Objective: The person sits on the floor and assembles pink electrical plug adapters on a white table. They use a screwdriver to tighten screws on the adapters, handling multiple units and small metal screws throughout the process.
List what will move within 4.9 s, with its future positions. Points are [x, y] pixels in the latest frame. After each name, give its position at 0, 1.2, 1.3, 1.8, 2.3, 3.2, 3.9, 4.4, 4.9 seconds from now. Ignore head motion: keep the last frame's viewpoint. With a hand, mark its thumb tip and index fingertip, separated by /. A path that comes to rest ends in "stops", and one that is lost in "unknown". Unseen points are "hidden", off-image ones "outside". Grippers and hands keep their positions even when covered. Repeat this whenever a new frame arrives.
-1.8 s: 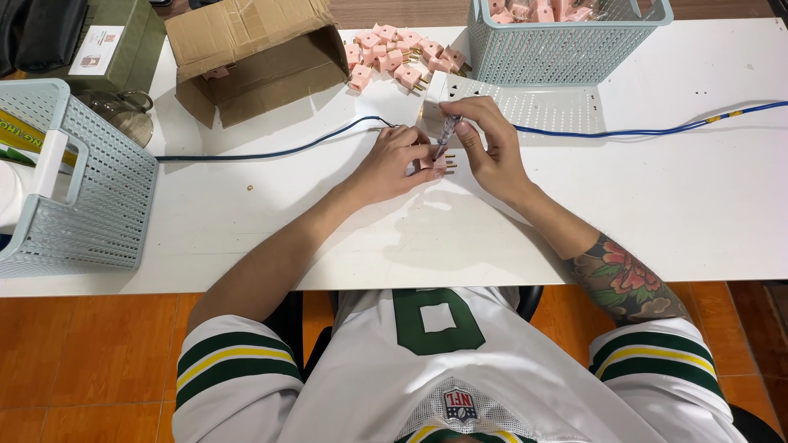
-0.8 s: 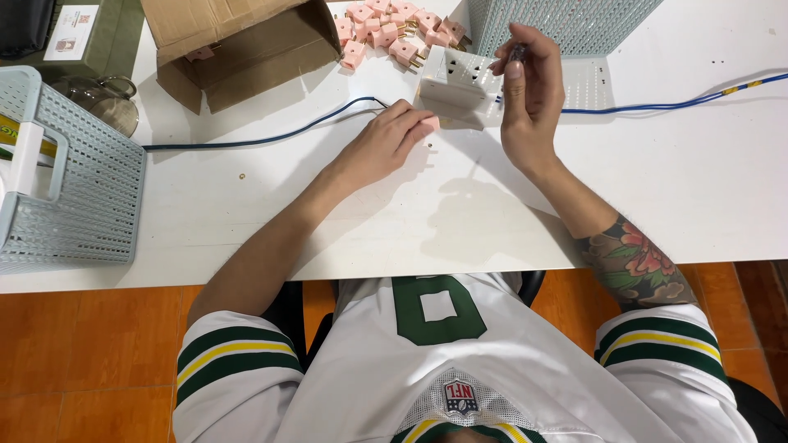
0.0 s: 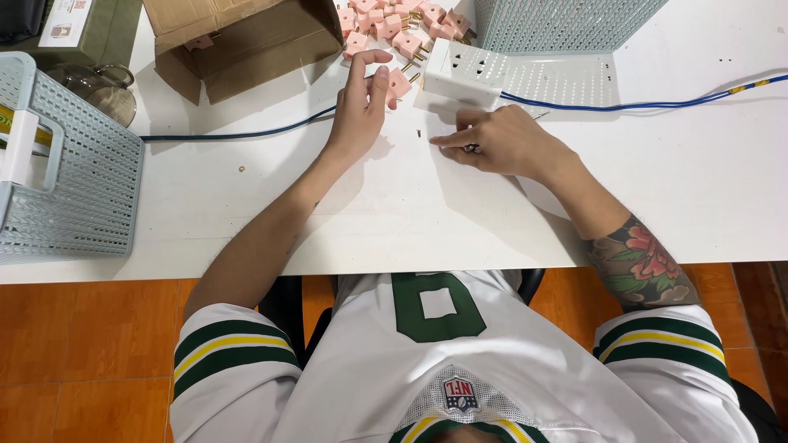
clear-handled tester screwdriver: [473, 146] [477, 113] [478, 110] [467, 134] [466, 138] [485, 114] [470, 92] [454, 108] [447, 113]
pink plug base with brass prongs: [396, 85] [403, 89] [410, 103] [427, 139] [425, 145] stops
pink plug cover: [396, 84] [402, 88] [409, 102] [427, 136] [425, 143] [446, 120] [436, 117] stops
left hand: [382, 71]/[390, 67] [388, 77]/[398, 73] [399, 87]/[407, 81] [439, 148]/[430, 118] [430, 162]/[425, 135] [433, 128]/[433, 111] [434, 155]/[421, 143] [436, 156]/[416, 144] [437, 156]/[424, 142]
right hand: [449, 151]/[435, 143] [445, 110]/[428, 102] [442, 110]/[439, 81] [438, 150]/[439, 126] [438, 155]/[441, 135] [461, 110]/[459, 121] [470, 92]/[468, 65] [460, 104]/[446, 83] [449, 111]/[436, 92]

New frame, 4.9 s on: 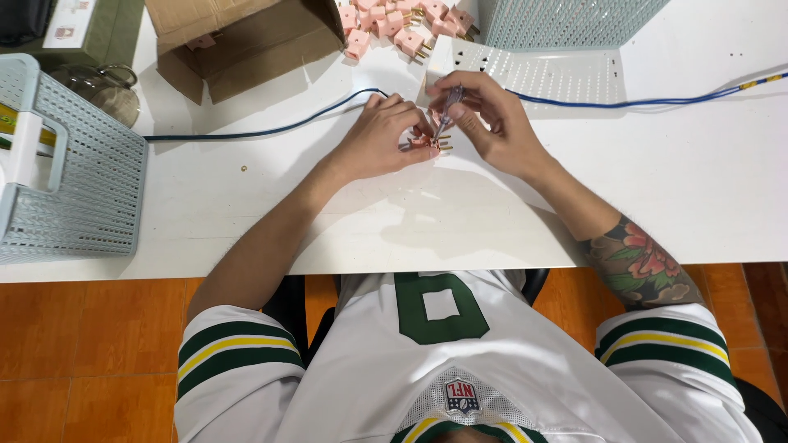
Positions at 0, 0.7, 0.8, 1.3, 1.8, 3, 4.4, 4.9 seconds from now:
clear-handled tester screwdriver: [448, 111] [444, 116] [447, 114] [444, 115] [443, 115] [463, 85] [452, 107] [474, 69]
left hand: [439, 154]/[426, 141] [439, 153]/[427, 146] [436, 151]/[428, 142] [439, 150]/[432, 139] [439, 150]/[432, 139] [406, 127]/[399, 115] [428, 155]/[430, 148] [421, 137]/[420, 124]
right hand: [451, 109]/[438, 90] [444, 108]/[436, 95] [453, 103]/[437, 89] [445, 110]/[434, 92] [441, 116]/[432, 95] [458, 92]/[464, 64] [460, 98]/[446, 77] [471, 72]/[488, 52]

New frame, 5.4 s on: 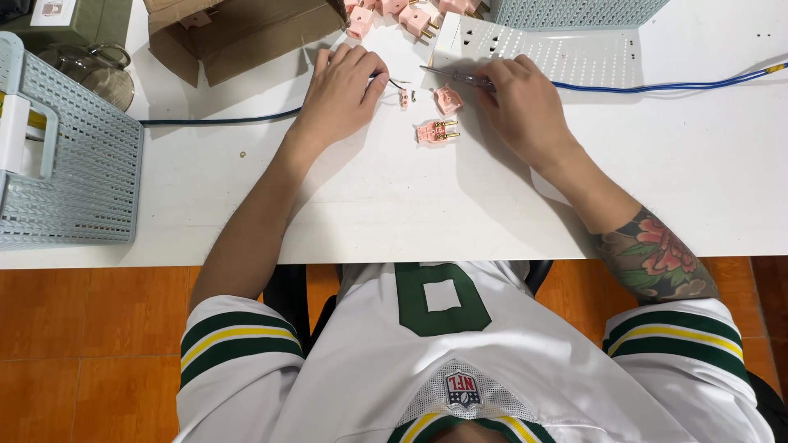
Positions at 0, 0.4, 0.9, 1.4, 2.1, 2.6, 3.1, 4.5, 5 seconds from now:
clear-handled tester screwdriver: [465, 78] [452, 74] stops
dark blue cable with stripped ends: [273, 117] [276, 123] [281, 124] [277, 136] stops
left hand: [382, 75]/[377, 81] [398, 82]/[396, 91] [412, 97]/[410, 101] [421, 116]/[420, 117] [414, 120]/[407, 133] [404, 107]/[397, 127] [407, 107]/[396, 128] [412, 117]/[404, 138] [428, 121]/[432, 119]
right hand: [482, 85]/[480, 75] [477, 93]/[475, 86] [438, 101]/[440, 86] [439, 115]/[442, 111] [438, 120]/[438, 119] [440, 124]/[451, 111] [429, 120]/[437, 115] [441, 112]/[447, 111] [440, 123]/[443, 117]

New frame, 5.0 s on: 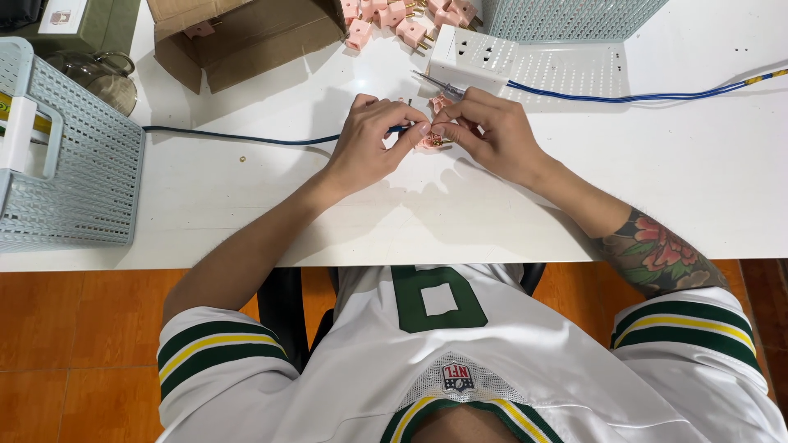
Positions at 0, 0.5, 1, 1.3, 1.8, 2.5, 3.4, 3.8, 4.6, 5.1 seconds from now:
brass plug pin: hidden hidden hidden hidden [443, 130] [432, 122] stops
left hand: [427, 126]/[430, 124] [425, 124]/[429, 125] [424, 123]/[426, 124] [423, 122]/[425, 123] [427, 155]/[405, 126] [407, 125]/[405, 123] [416, 118]/[402, 120] stops

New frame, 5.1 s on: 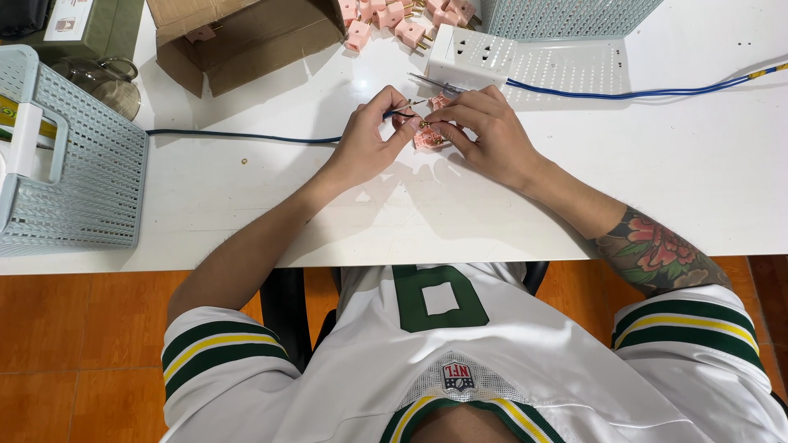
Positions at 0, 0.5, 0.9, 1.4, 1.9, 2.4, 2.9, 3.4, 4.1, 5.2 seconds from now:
brass plug pin: [426, 123] [427, 123] [427, 121] [426, 123] [423, 124] [439, 108] [439, 111] [436, 114] [430, 118] [436, 127]
left hand: [414, 122]/[405, 122] [415, 120]/[404, 122] [420, 127]/[406, 122] [414, 119]/[405, 122] [412, 124]/[408, 122] [405, 105]/[397, 123] [409, 108]/[397, 125] [411, 110]/[398, 128] [413, 116]/[403, 131] [419, 142]/[421, 131]

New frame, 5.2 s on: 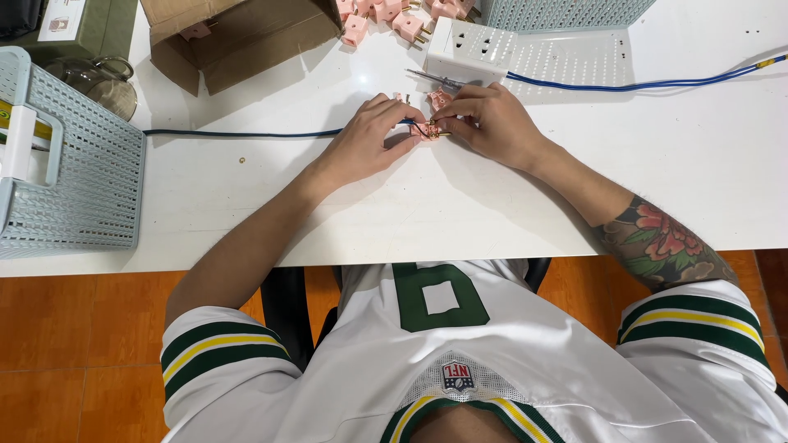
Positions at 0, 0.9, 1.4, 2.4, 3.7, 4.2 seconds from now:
clear-handled tester screwdriver: [442, 80] [442, 80] [442, 80] [442, 80] [464, 83] [462, 86]
right hand: [441, 124]/[434, 117] [444, 121]/[441, 119] [443, 123]/[442, 119] [446, 121]/[443, 115] [478, 71]/[469, 54] [478, 72]/[462, 57]

